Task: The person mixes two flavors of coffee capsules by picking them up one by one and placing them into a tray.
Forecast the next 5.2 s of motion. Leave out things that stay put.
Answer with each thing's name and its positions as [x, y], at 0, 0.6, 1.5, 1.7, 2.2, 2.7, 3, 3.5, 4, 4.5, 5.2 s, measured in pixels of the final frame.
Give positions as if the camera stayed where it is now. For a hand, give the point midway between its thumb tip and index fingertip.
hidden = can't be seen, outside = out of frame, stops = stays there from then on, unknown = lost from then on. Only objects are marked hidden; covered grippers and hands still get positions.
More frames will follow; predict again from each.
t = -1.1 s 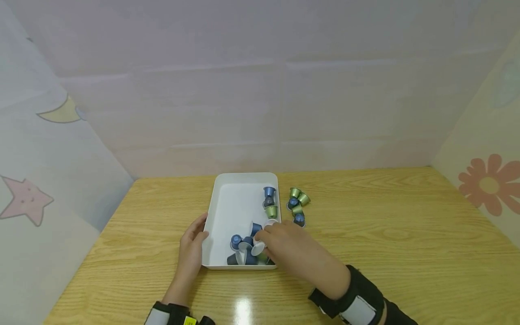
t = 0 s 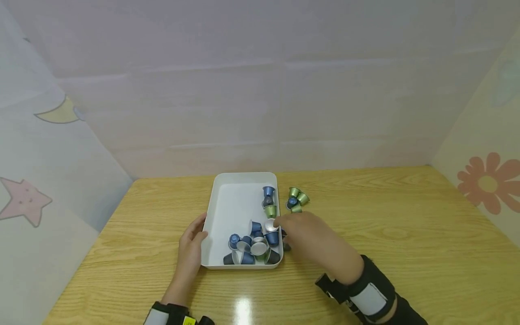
blue coffee capsule: [298, 219] [298, 219] [298, 221] [299, 223] [299, 225] [299, 225] [290, 219] [278, 225] [269, 234] [267, 239] [265, 242]
right hand: [285, 237] [297, 226] [304, 225] [304, 227] [305, 226] [305, 225] [296, 222] [282, 228] [274, 237] [272, 242] [271, 244]

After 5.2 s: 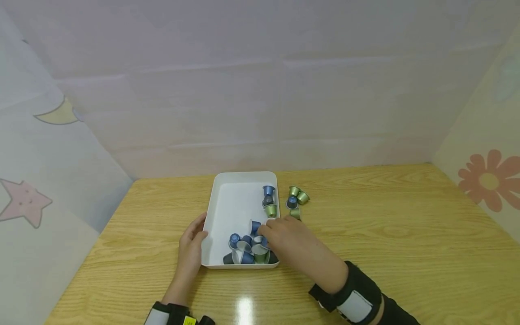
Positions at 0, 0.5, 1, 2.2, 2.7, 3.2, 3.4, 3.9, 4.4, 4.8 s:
dark navy coffee capsule: [288, 243] [288, 243] [288, 243] [287, 241] [286, 241] [285, 239] [286, 238] [291, 231] [286, 229] [275, 233]
right hand: [271, 243] [279, 230] [290, 222] [295, 246] [293, 246] [293, 243] [295, 243] [301, 239] [295, 235] [283, 236]

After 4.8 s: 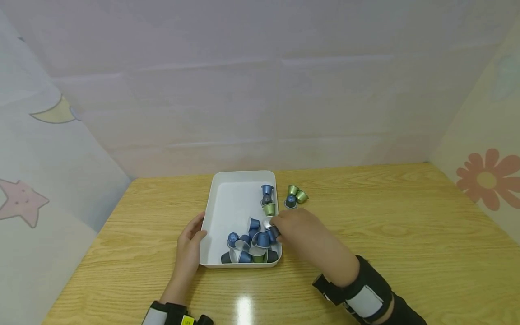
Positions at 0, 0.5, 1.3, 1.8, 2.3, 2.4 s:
dark navy coffee capsule: [274, 232] [261, 239] [254, 247] stops
right hand: [281, 235] [268, 243] [259, 250] [258, 250] [259, 248] [260, 246]

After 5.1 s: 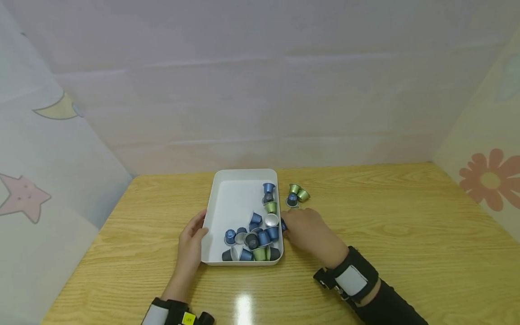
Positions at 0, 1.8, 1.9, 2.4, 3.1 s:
blue coffee capsule: [284, 225] [271, 224] [268, 227] [265, 231] [267, 232]
right hand: [290, 229] [277, 227] [275, 228] [272, 233] [272, 233]

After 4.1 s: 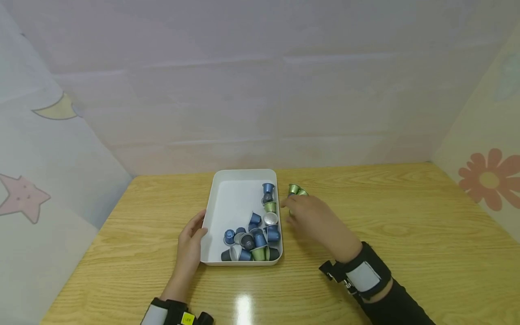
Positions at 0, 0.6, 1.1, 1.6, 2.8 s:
green coffee capsule: hidden [293, 213] [294, 215] [295, 217] [262, 230]
right hand: [290, 214] [296, 216] [297, 219] [298, 220] [265, 232]

